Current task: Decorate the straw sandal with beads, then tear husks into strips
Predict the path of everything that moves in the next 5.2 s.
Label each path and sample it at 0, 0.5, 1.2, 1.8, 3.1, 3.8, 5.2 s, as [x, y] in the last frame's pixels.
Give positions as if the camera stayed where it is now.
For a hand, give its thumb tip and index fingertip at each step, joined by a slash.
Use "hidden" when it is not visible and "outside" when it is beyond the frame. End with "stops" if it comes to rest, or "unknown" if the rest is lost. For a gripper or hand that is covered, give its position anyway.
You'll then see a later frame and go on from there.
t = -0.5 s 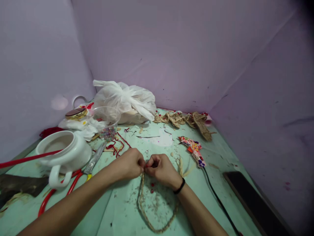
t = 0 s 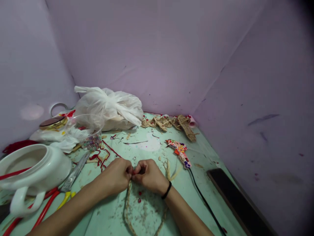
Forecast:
braided straw rope: [128, 220] [126, 210] [129, 220] [144, 230] [152, 231] [148, 231] outside
left hand: [126, 176]/[128, 181] [127, 175]/[127, 182] [125, 178]/[129, 181] [126, 176]/[132, 177] [125, 177]/[129, 180] [127, 168]/[128, 171] [123, 175]/[118, 183]
right hand: [134, 179]/[135, 177] [135, 179]/[135, 177] [136, 182]/[133, 182] [134, 176]/[132, 180] [134, 175]/[133, 181] [137, 172]/[139, 176] [143, 200]/[140, 196]

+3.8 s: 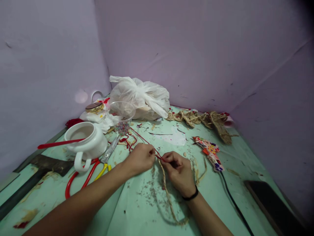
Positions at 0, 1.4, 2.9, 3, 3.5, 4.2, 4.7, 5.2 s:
braided straw rope: [174, 216] [161, 228] [151, 178] [150, 194] outside [175, 232] [175, 235] [174, 233]
red yarn strand: [145, 141] [141, 141] [135, 139] [135, 139] [142, 146] [150, 152] [148, 153] [152, 151]
red and yellow scissors: [100, 163] [100, 163] [100, 163] [100, 163] [100, 163] [77, 175] [104, 163] [121, 193]
left hand: [153, 155]/[153, 158] [149, 161]/[144, 166] [148, 163]/[146, 164] [147, 162]/[146, 164] [164, 161]/[161, 166] [115, 164]/[119, 161] [83, 200]/[98, 173] [127, 227]/[128, 205]
right hand: [162, 160]/[165, 165] [168, 187]/[165, 183] [128, 107]/[124, 108] [140, 112]/[137, 113] [163, 173]/[157, 173] [171, 169]/[170, 166] [169, 168]/[170, 162] [174, 167]/[173, 167]

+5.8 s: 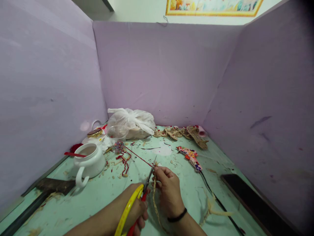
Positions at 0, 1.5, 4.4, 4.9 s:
red yarn strand: [140, 157] [128, 154] stops
left hand: [153, 204]/[151, 194] [144, 191]/[143, 183] unknown

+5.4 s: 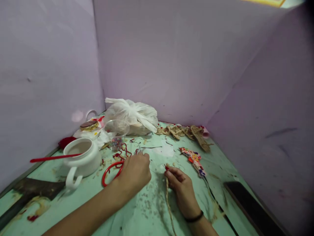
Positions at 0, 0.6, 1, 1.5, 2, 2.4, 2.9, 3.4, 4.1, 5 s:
braided straw rope: [172, 220] outside outside outside outside outside outside outside outside outside
red and yellow scissors: [117, 167] [129, 167] stops
left hand: [147, 164]/[149, 166] [165, 181]/[161, 186] [162, 183]/[159, 188] [158, 177]/[157, 174] [167, 188]/[157, 167] [160, 183]/[158, 186] [157, 184]/[157, 191] [156, 177]/[156, 184] [158, 183]/[156, 188] [158, 184]/[158, 189]
right hand: [166, 172]/[166, 169] [164, 187]/[164, 176] [160, 188]/[160, 182] [162, 187]/[162, 185] [161, 188]/[162, 184] [160, 189]/[162, 187] [159, 194]/[161, 191] [161, 190]/[160, 188] [161, 190]/[160, 185] [164, 183]/[164, 186]

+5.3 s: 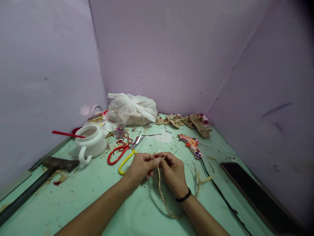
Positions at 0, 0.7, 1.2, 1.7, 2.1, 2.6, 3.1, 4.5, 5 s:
braided straw rope: [170, 214] [153, 167] [149, 169] [147, 169] [147, 166] [142, 167] [160, 165] [148, 216] [149, 212]
left hand: [159, 158]/[156, 165] [155, 153]/[150, 158] [147, 147]/[143, 151] [136, 138]/[138, 140] [126, 134]/[128, 134] [117, 130]/[119, 130] [155, 167]/[159, 167] [151, 161]/[156, 164] [148, 163]/[151, 166]
right hand: [159, 157]/[157, 156] [147, 170]/[150, 182] [144, 176]/[144, 187] [142, 177]/[142, 186] [145, 175]/[144, 179] [150, 180]/[146, 183] [166, 159]/[160, 162] [153, 167]/[155, 165] [153, 167]/[151, 166]

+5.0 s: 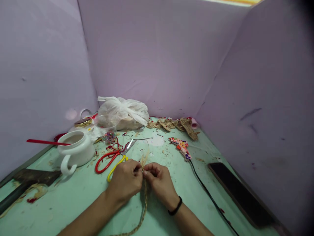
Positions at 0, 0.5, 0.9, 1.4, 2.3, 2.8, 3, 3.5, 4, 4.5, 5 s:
braided straw rope: [141, 222] [145, 206] [145, 207] [143, 208] [148, 195] [148, 195] [148, 195] [148, 195] [148, 195] [148, 195] hidden
woven straw sandal: [189, 129] [189, 129] [189, 129] [189, 129] [189, 129] [177, 144] [171, 152] [148, 181] [157, 191] [137, 176] [161, 183]
left hand: [138, 169]/[141, 172] [140, 170]/[141, 178] [141, 173]/[144, 178] [143, 170]/[147, 172] [135, 162]/[136, 166] unknown
right hand: [143, 173]/[142, 172] [148, 173]/[143, 174] [149, 174]/[143, 174] [150, 169]/[145, 170] [152, 162]/[150, 157] unknown

